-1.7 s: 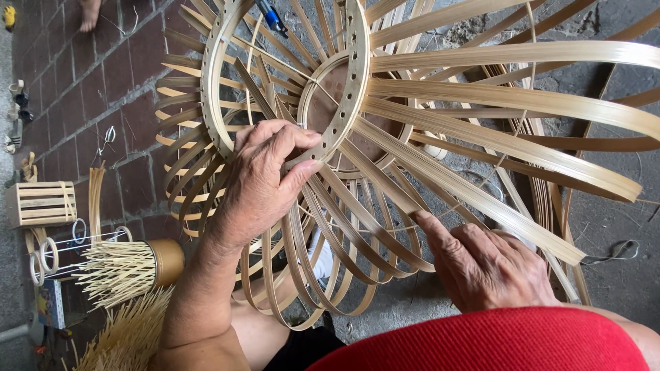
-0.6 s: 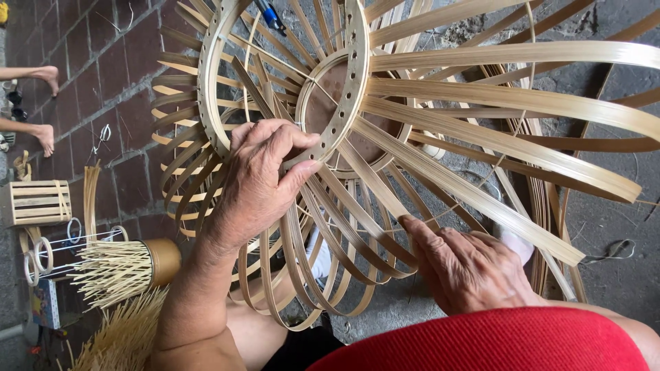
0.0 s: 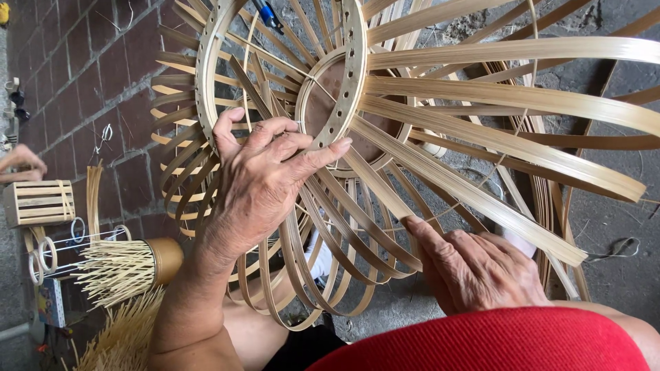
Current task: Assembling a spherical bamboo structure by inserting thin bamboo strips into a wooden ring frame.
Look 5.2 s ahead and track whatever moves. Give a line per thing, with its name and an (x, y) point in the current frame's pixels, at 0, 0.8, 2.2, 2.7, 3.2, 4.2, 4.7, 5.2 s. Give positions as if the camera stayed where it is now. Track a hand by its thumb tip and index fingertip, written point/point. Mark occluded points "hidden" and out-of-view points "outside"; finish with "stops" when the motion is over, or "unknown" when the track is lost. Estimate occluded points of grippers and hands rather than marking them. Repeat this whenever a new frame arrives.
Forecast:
spherical bamboo frame with wooden rings: (340, 115) (345, 117) (349, 115) (351, 116) (349, 116) (348, 121) (356, 123) (356, 121)
left hand: (315, 160)/(346, 143) (323, 168)/(323, 139) (334, 154)/(326, 148) (333, 155)/(325, 151) (331, 153)/(323, 153) (333, 154)/(329, 135) (341, 156)/(342, 141) (345, 159)/(345, 142)
right hand: (423, 261)/(420, 213) (429, 248)/(419, 210) (440, 251)/(422, 209) (435, 253)/(422, 208) (430, 258)/(419, 210) (479, 266)/(481, 203) (475, 262)/(472, 205) (483, 254)/(473, 208)

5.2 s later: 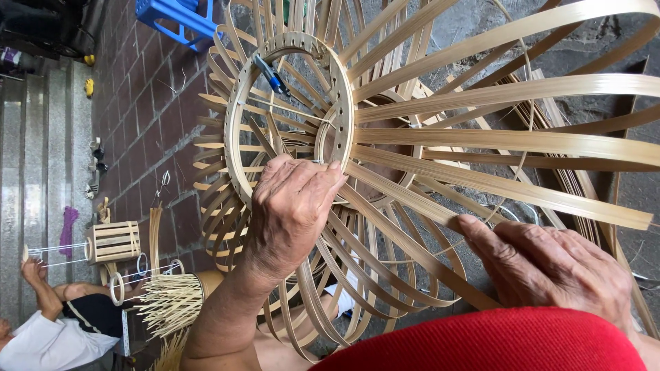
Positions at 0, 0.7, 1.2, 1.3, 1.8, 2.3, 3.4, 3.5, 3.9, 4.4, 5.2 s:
spherical bamboo frame with wooden rings: (349, 146) (344, 143) (344, 152) (346, 152) (346, 154) (343, 151) (345, 156) (346, 155) (346, 155) (345, 157) (328, 160)
left hand: (343, 181)/(340, 166) (329, 176)/(328, 159) (335, 182)/(331, 159) (337, 184)/(333, 160) (335, 193)/(354, 167) (338, 176)/(338, 154) (343, 158)/(347, 154) (347, 161)/(349, 154) (342, 159)/(349, 155) (341, 157)/(345, 159) (321, 158)/(339, 141)
right hand: (483, 267)/(465, 221) (508, 293)/(508, 256) (550, 292)/(539, 239) (563, 279)/(554, 237) (542, 262)/(536, 224) (573, 228)/(583, 199) (548, 188)/(541, 159) (546, 189)/(537, 159) (554, 187)/(542, 159) (547, 188)/(538, 160) (593, 236)/(606, 210)

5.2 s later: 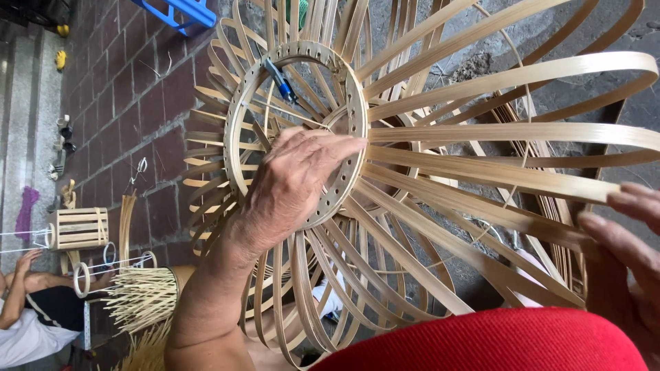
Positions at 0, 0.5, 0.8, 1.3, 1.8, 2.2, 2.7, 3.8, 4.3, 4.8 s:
spherical bamboo frame with wooden rings: (351, 160) (301, 87) stops
left hand: (332, 158)/(354, 142) (170, 223)/(165, 204) (175, 201)/(164, 182) (226, 160)/(227, 154) unknown
right hand: (580, 250)/(595, 227) (584, 342)/(588, 330) (452, 347)/(479, 315) (508, 293)/(512, 278) (473, 274)/(470, 260) (496, 289)/(494, 280) (508, 280)/(518, 279) (498, 281)/(504, 273) (619, 198)/(627, 190) (602, 137)/(610, 126)

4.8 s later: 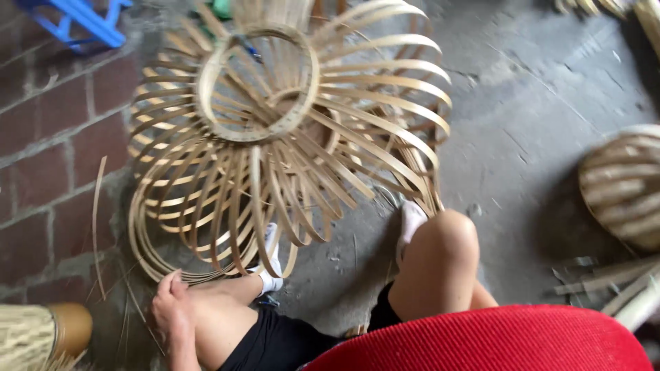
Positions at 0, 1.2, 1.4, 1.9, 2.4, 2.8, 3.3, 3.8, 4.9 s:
long flat bamboo strip: hidden hidden (443, 203) (514, 134) (453, 116) (255, 141) (117, 281) (181, 301) (374, 316)
left hand: (177, 277)/(178, 272) (170, 292)/(172, 284) (169, 294)/(169, 286) (167, 291)/(168, 282) (165, 298)/(168, 288) (183, 309)/(183, 293) (226, 342)/(235, 319) (198, 347)/(205, 330) (219, 303)/(231, 298)
right hand: (446, 181)/(447, 175) (455, 255)/(454, 246) (467, 255)/(466, 248) (516, 260)/(510, 251) (491, 264)/(485, 260) (378, 276)/(373, 275) (353, 315)/(349, 306) (390, 302)/(387, 288) (391, 322)/(386, 304)

